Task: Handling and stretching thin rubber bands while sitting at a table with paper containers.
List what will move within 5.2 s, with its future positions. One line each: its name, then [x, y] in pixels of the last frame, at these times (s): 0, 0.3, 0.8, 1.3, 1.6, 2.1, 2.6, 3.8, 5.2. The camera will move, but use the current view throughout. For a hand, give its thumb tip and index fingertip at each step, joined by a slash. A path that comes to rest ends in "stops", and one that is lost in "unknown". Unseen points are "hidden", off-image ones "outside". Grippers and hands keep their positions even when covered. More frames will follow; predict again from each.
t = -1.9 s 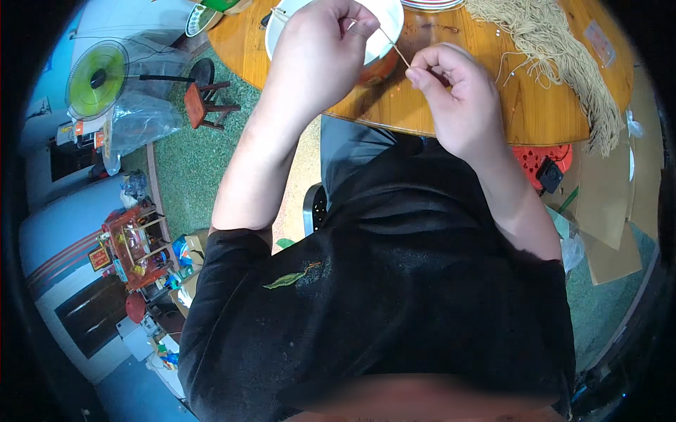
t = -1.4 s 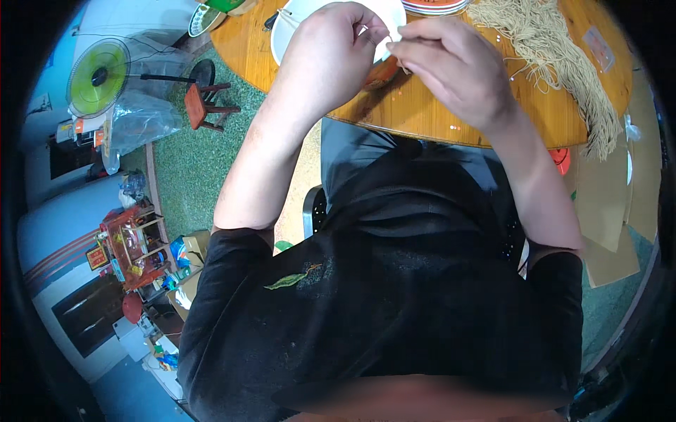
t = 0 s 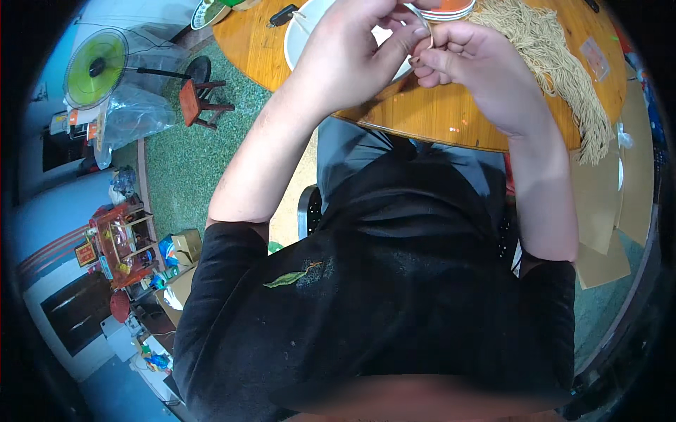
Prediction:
orange Halloween paper bucket: [449, 4] [449, 4] [449, 4] [449, 4] [449, 4] [449, 4] [425, 49] outside outside
beige string: [428, 32] [432, 49] [411, 65] [416, 75] [420, 67] [424, 82] [320, 51] hidden hidden
left hand: [420, 26]/outside [426, 47]/[447, 33] [413, 22]/[424, 22] [418, 54]/[421, 58] [411, 52]/[412, 55] [413, 58]/[401, 46] [386, 81]/[360, 32] outside unknown
right hand: [422, 51]/[413, 57] [432, 67]/[423, 62] [427, 65]/[428, 57] [423, 69]/[427, 62] [426, 70]/[433, 66] [435, 79]/[443, 75] [449, 173]/[528, 61] outside [440, 6]/outside

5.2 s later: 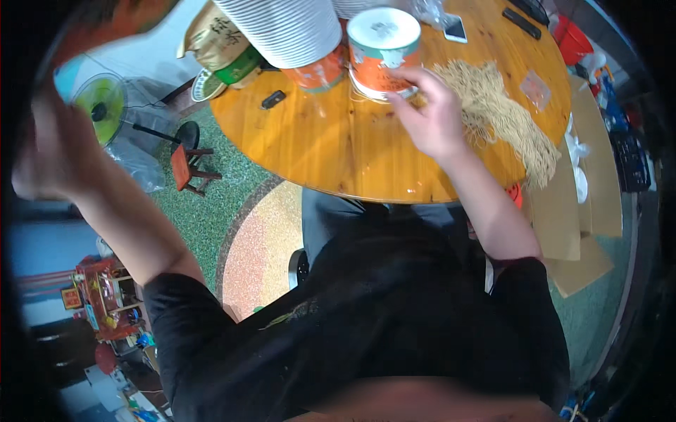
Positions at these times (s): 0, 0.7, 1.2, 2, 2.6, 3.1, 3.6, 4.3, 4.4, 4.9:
orange Halloween paper bucket: hidden [346, 114] [343, 117] [343, 117] [343, 117] [343, 117] [327, 127] [333, 135] stops
beige string: hidden [440, 152] [425, 154] [386, 195] [379, 191] [398, 175] [387, 150] [374, 160] stops
right hand: [388, 96]/[394, 73] [450, 138]/[447, 131] [440, 149]/[440, 144] [399, 207]/[398, 197] [383, 193]/[384, 191] [399, 175]/[398, 176] [388, 153]/[388, 148] [377, 166]/[381, 163] stops

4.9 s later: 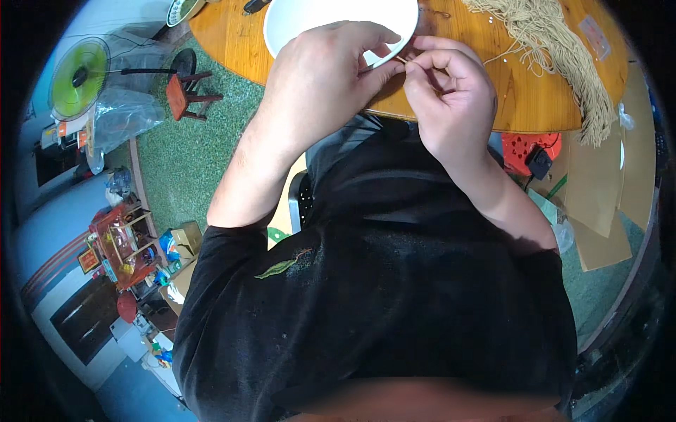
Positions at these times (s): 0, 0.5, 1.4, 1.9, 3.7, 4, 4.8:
orange Halloween paper bucket: [341, 26] [341, 26] [322, 44] [319, 46] [324, 34] stops
beige string: [404, 60] [399, 57] [391, 65] [411, 81] [392, 43] [390, 40] [389, 47]
left hand: [397, 70]/[388, 42] [379, 61]/[385, 41] [374, 53]/[367, 47] [393, 66]/[395, 57] [375, 51]/[374, 46] [375, 51]/[374, 46] [377, 37]/[380, 35]
right hand: [406, 70]/[413, 63] [404, 66]/[409, 60] [396, 85]/[401, 79] [395, 85]/[400, 76] [400, 67]/[407, 59] [393, 63]/[397, 51] [398, 51]/[391, 52]

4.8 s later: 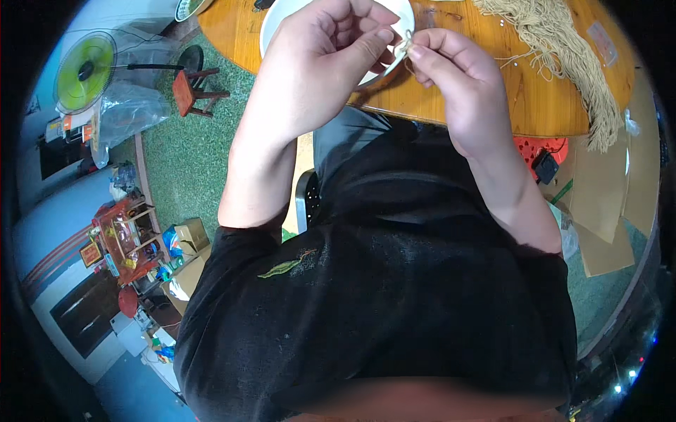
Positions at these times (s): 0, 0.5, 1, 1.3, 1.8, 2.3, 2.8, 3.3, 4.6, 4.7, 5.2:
orange Halloween paper bucket: [338, 34] [338, 34] [337, 32] [334, 29] [319, 47] [330, 39] [334, 40] [345, 39] [351, 50] [350, 53] [351, 57]
beige string: [405, 46] [408, 50] [405, 44] [396, 46] [398, 50] [409, 55] [408, 54] [418, 25] [444, 52] [444, 55] [458, 58]
left hand: [392, 36]/[396, 34] [397, 52]/[395, 44] [389, 46]/[390, 39] [367, 55]/[369, 46] [371, 81]/[372, 76] [424, 44]/[415, 25] [393, 31]/[395, 40] [388, 27]/[377, 25] [439, 68]/[461, 35] [423, 64]/[433, 36] [420, 70]/[426, 51]
right hand: [413, 51]/[406, 52] [417, 53]/[407, 51] [417, 43]/[418, 32] [418, 41]/[422, 35] [416, 35]/[431, 31] [409, 46]/[415, 23] [423, 59]/[414, 50] [425, 62]/[415, 56] [458, 50]/[433, 46] [460, 53]/[433, 49] [442, 70]/[434, 57]

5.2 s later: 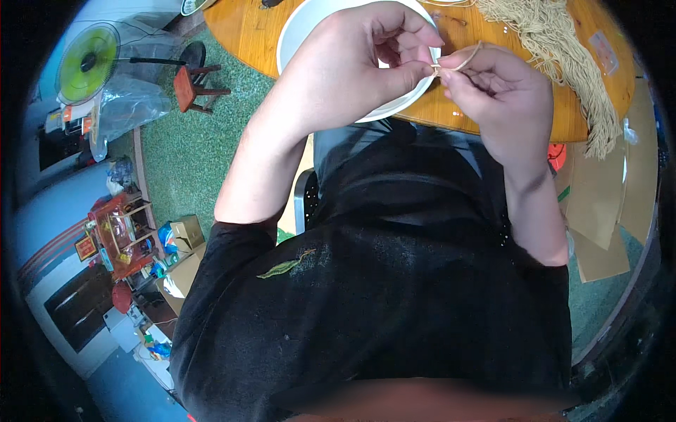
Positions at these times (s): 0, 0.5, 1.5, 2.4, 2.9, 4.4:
orange Halloween paper bucket: [358, 57] [364, 59] [360, 49] [328, 35] [371, 73] [344, 35]
beige string: [463, 62] [483, 94] [463, 100] [454, 71] [479, 50] [452, 45]
left hand: [426, 73]/[433, 54] [434, 75]/[437, 65] [435, 112]/[442, 84] [306, 107]/[298, 97] [343, 160]/[325, 89] [374, 80]/[367, 71]
right hand: [447, 73]/[440, 60] [445, 83]/[449, 80] [451, 103]/[457, 62] [582, 75]/[582, 64] [593, 55]/[588, 44] [456, 61]/[416, 50]

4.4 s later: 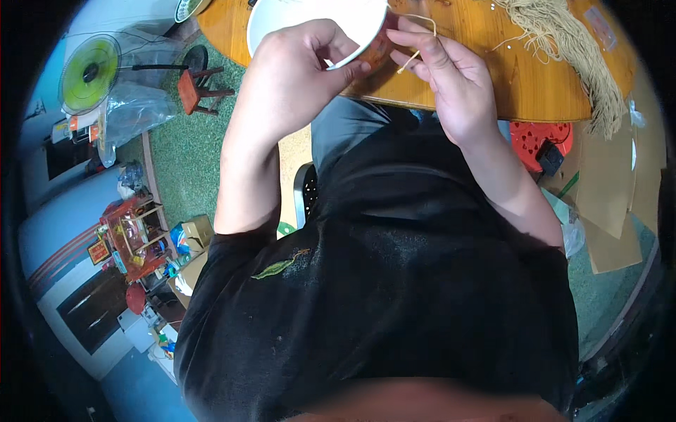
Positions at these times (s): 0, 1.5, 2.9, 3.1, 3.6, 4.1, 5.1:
orange Halloween paper bucket: [320, 26] [329, 27] stops
beige string: [429, 23] [453, 45] [416, 60] [423, 51] [415, 45] [411, 45] [410, 39]
left hand: [354, 66]/[346, 58] [409, 114]/[372, 60] [377, 107]/[376, 99] [339, 70]/[340, 56] [359, 45]/[370, 29] [357, 49]/[368, 33] [366, 43]/[363, 37]
right hand: [435, 38]/[394, 33] [488, 36]/[432, 22] [405, 103]/[411, 100] [406, 81]/[414, 77] [392, 70]/[402, 66] [384, 69]/[394, 65] [409, 48]/[417, 34]

